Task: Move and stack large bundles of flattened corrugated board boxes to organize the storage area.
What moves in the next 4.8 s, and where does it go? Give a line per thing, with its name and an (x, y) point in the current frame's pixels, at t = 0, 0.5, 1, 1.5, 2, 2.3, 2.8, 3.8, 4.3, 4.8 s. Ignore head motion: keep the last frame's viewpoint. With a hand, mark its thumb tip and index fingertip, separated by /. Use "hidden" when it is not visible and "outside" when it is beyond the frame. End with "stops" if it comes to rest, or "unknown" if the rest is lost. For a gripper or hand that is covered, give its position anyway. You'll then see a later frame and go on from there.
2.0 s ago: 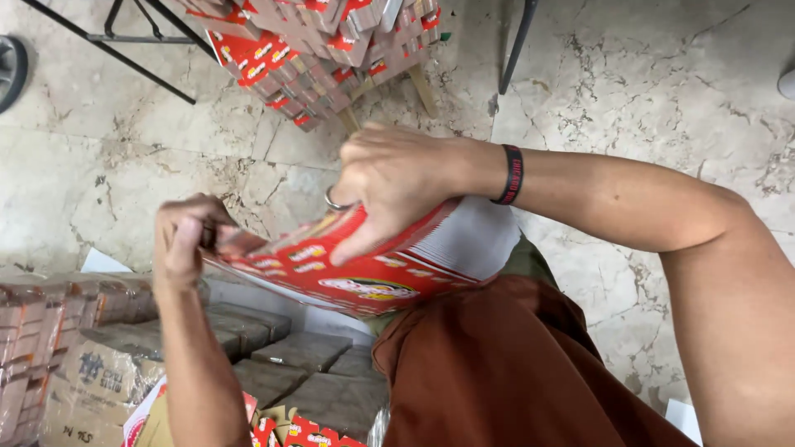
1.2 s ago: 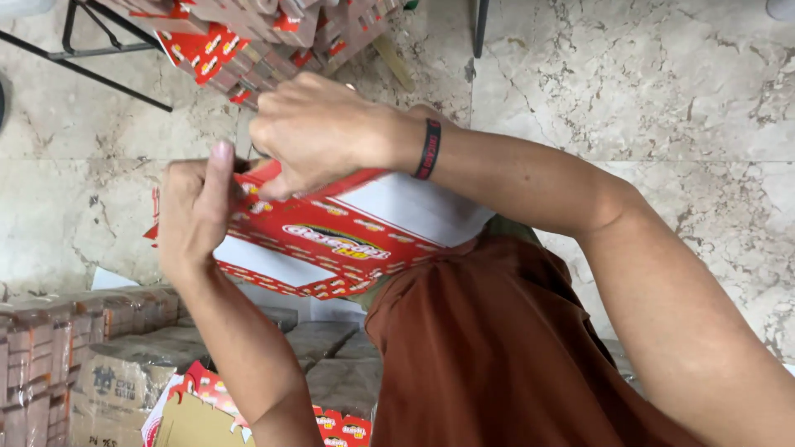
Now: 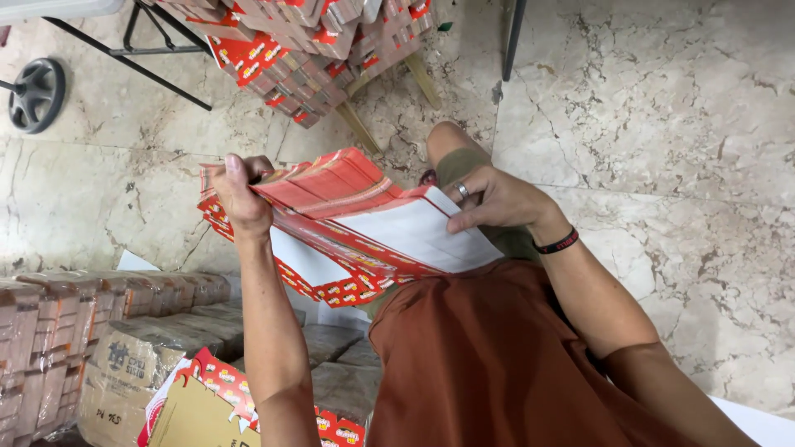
left hand: (231, 158)/(269, 197) (224, 173)/(265, 206) (228, 172)/(262, 205) (224, 182)/(260, 213) (226, 187)/(263, 215) (229, 173)/(267, 204) (231, 161)/(268, 193) (248, 147)/(276, 183) (233, 151)/(288, 143) (240, 153)/(302, 150)
right hand: (447, 231)/(448, 224) (446, 234)/(450, 228) (445, 193)/(423, 188) (451, 196)/(433, 185) (448, 195)/(439, 190) (452, 237)/(422, 194) (450, 217)/(437, 186) (436, 216)/(416, 173) (436, 186)/(429, 147) (427, 166)/(416, 146)

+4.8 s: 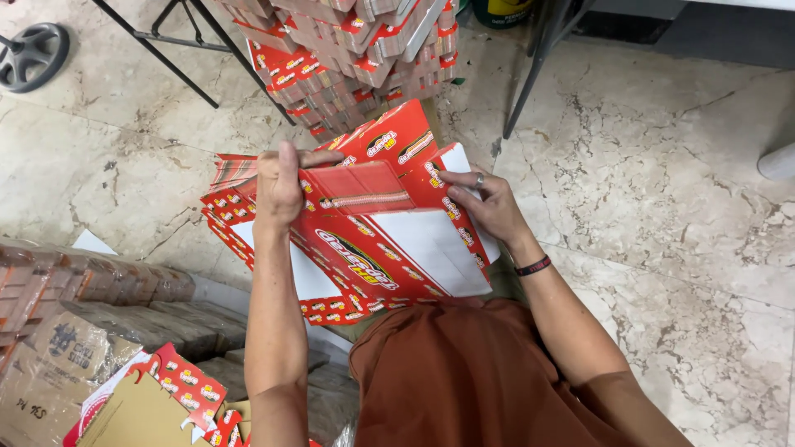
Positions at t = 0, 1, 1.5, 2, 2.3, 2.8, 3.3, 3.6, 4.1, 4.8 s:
bundle of flattened red boxes: (350, 226) (353, 215) (350, 197) (349, 219) (341, 227) (348, 226) (362, 228) stops
left hand: (284, 145)/(338, 155) (311, 131)/(341, 155) (310, 115)/(323, 155) (309, 136)/(343, 147) (302, 146)/(341, 159) (298, 152)/(338, 166) (296, 158)/(341, 169) stops

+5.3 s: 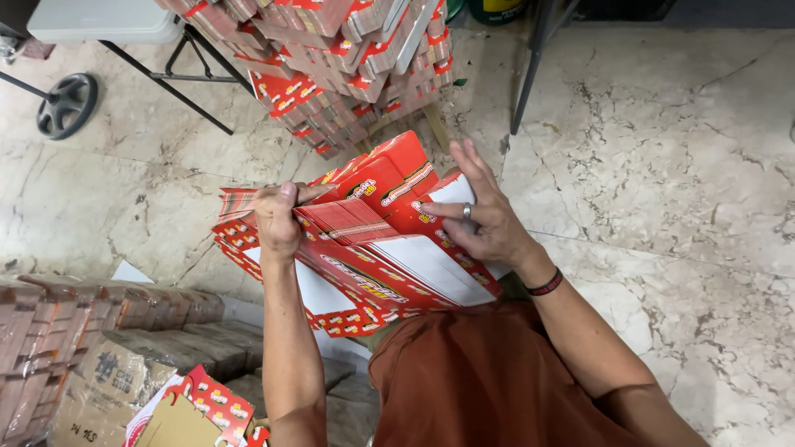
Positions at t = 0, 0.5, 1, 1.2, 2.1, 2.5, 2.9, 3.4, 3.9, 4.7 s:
right hand: (440, 223)/(424, 209) (434, 263)/(423, 208) (438, 259)/(425, 209) (439, 230)/(434, 197) (432, 260)/(420, 215) (433, 256)/(421, 215) (431, 248)/(422, 220) (435, 260)/(423, 219) (436, 261)/(424, 220) (431, 231)/(412, 222)

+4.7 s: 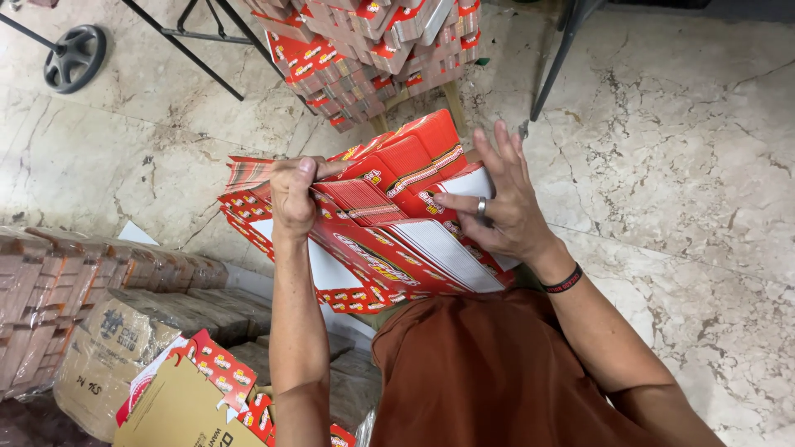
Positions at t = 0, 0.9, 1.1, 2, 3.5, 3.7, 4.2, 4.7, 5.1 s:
bundle of flattened red boxes: (366, 221) (367, 221) (366, 223) (366, 222) (357, 223) (356, 224) (357, 222) (367, 217) (400, 206)
left hand: (310, 157)/(353, 165) (311, 159)/(353, 165) (311, 161)/(351, 168) (313, 157)/(355, 161) (317, 153)/(357, 175) (315, 153)/(356, 179) (319, 155)/(355, 183) (362, 134)/(362, 155) (463, 123)/(457, 125)
right hand: (452, 212)/(435, 201) (446, 244)/(439, 197) (448, 217)/(445, 197) (442, 242)/(436, 199) (439, 224)/(429, 213) (436, 244)/(426, 209) (434, 249)/(427, 209) (453, 208)/(449, 185) (496, 174)/(496, 150)

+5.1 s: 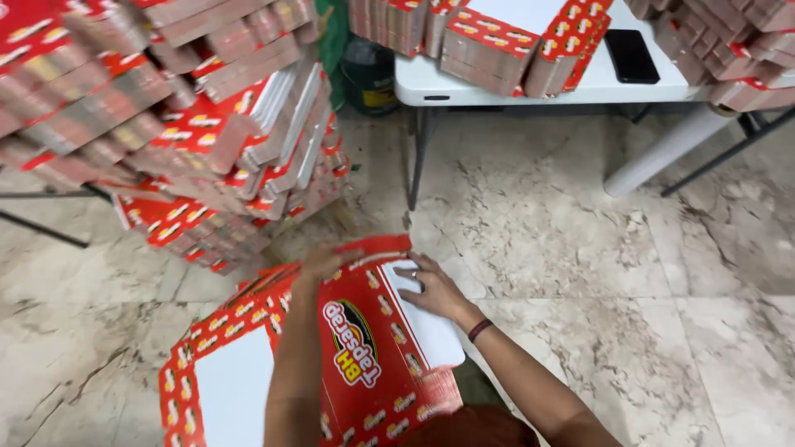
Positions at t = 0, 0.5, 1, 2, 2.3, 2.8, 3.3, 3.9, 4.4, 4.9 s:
bundle of flattened red boxes: (311, 354) (336, 308) (336, 298) (328, 296) (310, 345) (273, 367) (317, 360) (338, 336) (354, 285) (353, 316)
flattened red box sheet: (478, 15) (478, 15) outside (503, 79) (515, 124) (378, 280) (323, 352) (342, 326) (368, 303) (360, 336)
left hand: (354, 253)/(349, 252) (383, 240)/(377, 231) (380, 236)/(373, 230) (385, 240)/(378, 226) (449, 316)/(420, 241) (288, 301)/(286, 289) (213, 363)/(178, 356) (225, 375)/(230, 364) (214, 412)/(196, 392) (224, 420)/(192, 389)
right hand: (398, 295)/(391, 271) (485, 44)/(505, 19) (493, 47)/(501, 30) unknown

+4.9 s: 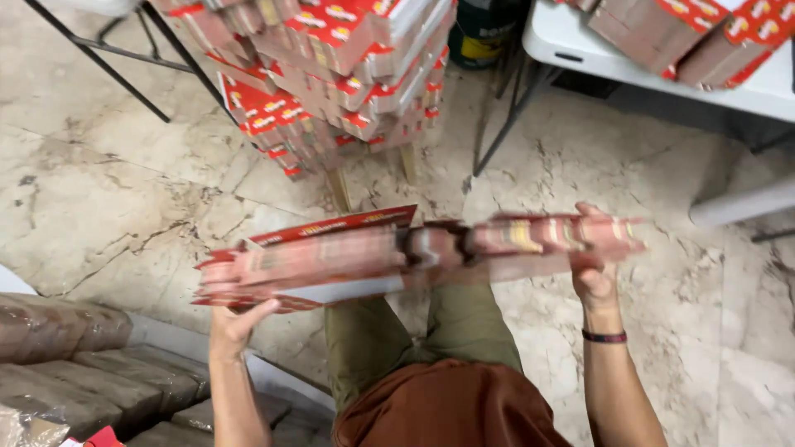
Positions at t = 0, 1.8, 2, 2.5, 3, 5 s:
bundle of flattened red boxes: (422, 255) outside outside outside outside outside
flattened red box sheet: (422, 276) outside outside outside outside outside
left hand: (281, 308)/(260, 273) outside outside outside outside (344, 169)/(332, 173)
right hand: (589, 280)/(587, 206) outside outside outside outside (653, 186)/(667, 213)

